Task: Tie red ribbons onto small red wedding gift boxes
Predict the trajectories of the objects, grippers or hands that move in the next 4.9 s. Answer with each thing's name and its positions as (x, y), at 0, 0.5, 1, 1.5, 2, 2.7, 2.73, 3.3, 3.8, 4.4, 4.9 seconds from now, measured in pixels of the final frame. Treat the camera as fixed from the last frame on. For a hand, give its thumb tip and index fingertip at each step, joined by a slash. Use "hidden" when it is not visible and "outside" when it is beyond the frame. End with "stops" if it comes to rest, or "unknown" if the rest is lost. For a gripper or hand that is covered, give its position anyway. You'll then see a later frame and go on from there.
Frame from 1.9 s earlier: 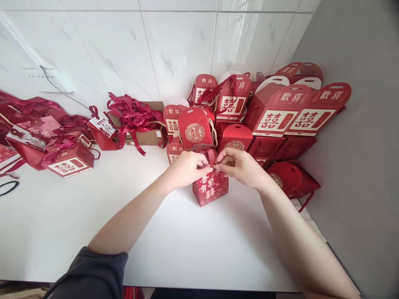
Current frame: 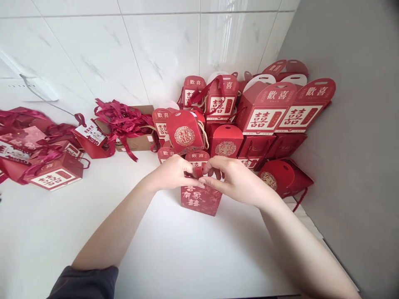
red floral gift box with gold characters: (201, 194) (202, 196) (199, 203) (195, 195) stops
left hand: (204, 186)/(193, 186) (205, 187)/(201, 185) (198, 200)/(195, 193) (199, 179)/(190, 173) (196, 174)/(191, 185) (188, 179)/(185, 186) (188, 179)/(185, 186) (189, 177)/(183, 184) (186, 176)/(182, 184) (189, 175)/(181, 182) (191, 175)/(183, 184)
right hand: (207, 178)/(210, 179) (209, 181)/(212, 184) (206, 190)/(201, 195) (208, 180)/(206, 182) (205, 180)/(201, 180) (198, 180)/(199, 184) (198, 179)/(199, 183) (203, 179)/(201, 182) (206, 180)/(203, 184) (205, 178)/(204, 180) (206, 176)/(203, 179)

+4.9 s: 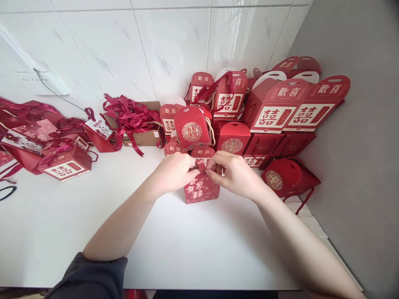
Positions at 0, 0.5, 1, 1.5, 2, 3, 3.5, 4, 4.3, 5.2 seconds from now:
left hand: (198, 169)/(190, 178) (199, 174)/(190, 176) (202, 171)/(196, 177) (205, 169)/(193, 174) (203, 170)/(191, 171) (208, 169)/(202, 173) (209, 170)/(200, 174) (208, 170)/(200, 174) (209, 170)/(201, 174) (210, 178)/(198, 178)
right hand: (213, 171)/(210, 173) (213, 170)/(212, 172) (209, 165)/(213, 168) (208, 163)/(214, 168) (210, 170)/(212, 172) (210, 161)/(215, 165) (213, 169)/(213, 166) (212, 169)/(211, 166) (214, 169)/(211, 167) (212, 174)/(210, 175)

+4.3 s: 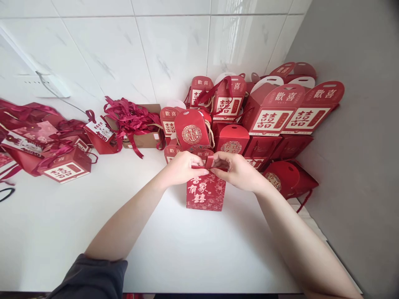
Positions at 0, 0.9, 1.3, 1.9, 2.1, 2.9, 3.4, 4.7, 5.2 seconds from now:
red floral gift box with gold characters: (206, 190) (202, 196) (202, 195) (201, 191) (202, 192) (207, 194) (207, 196) (171, 197) (11, 206)
left hand: (209, 172)/(200, 176) (209, 180)/(198, 180) (199, 177)/(189, 180) (198, 180)/(198, 178) (201, 181)/(198, 179) (204, 183)/(193, 183) (206, 182)/(193, 185) (173, 211)/(172, 195) (51, 214)/(0, 233)
right hand: (213, 171)/(211, 169) (212, 176)/(210, 177) (211, 178)/(209, 178) (215, 175)/(209, 171) (213, 178)/(211, 175) (211, 177)/(209, 179) (211, 172)/(210, 176) (196, 193)/(195, 194) (193, 200)/(192, 201)

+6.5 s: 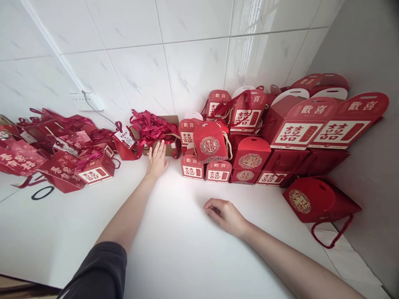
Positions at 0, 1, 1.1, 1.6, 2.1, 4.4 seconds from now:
red satin ribbon: hidden (96, 93) (68, 84) (179, 167) (216, 172) (313, 246)
left hand: (170, 158)/(167, 144) (114, 105)/(87, 83) (108, 106)/(80, 79) (185, 168)/(189, 146) (214, 185)/(214, 156) (229, 276)/(241, 250)
right hand: (210, 210)/(206, 212) (210, 210)/(206, 212) (210, 210)/(206, 212) (202, 189)/(198, 192) (229, 170)/(215, 161) unknown

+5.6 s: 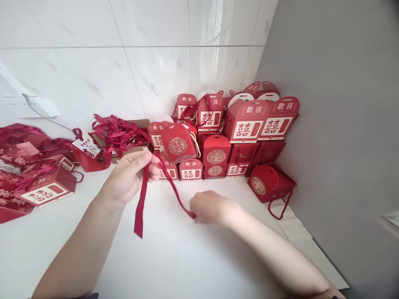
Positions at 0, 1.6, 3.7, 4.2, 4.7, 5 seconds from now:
red satin ribbon: (160, 163) (220, 185) (215, 199) (218, 205) (213, 200) (210, 173)
red gift box with rope handle: (271, 183) (271, 183) (191, 200) (191, 204) (192, 202) (191, 199)
left hand: (152, 156)/(155, 162) (179, 202)/(174, 218) unknown
right hand: (195, 216)/(194, 214) (256, 167)/(248, 155) (223, 197)/(208, 198) (222, 209)/(208, 206) (218, 196)/(218, 203) (216, 174)/(209, 174)

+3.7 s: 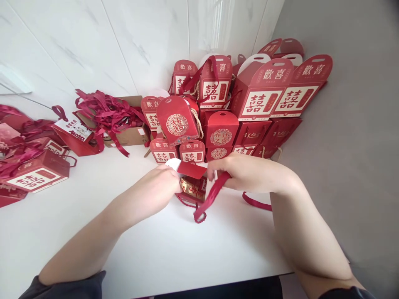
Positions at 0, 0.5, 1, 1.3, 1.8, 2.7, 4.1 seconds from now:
red satin ribbon: (219, 183) (224, 189) (219, 185) (215, 154) (212, 156) (210, 156) (221, 172)
right hand: (228, 180)/(211, 182) (228, 194)/(212, 191) (224, 180)/(224, 187) (223, 155)/(214, 156) (220, 155)/(213, 153) (211, 164)/(217, 174) (216, 172)/(225, 182)

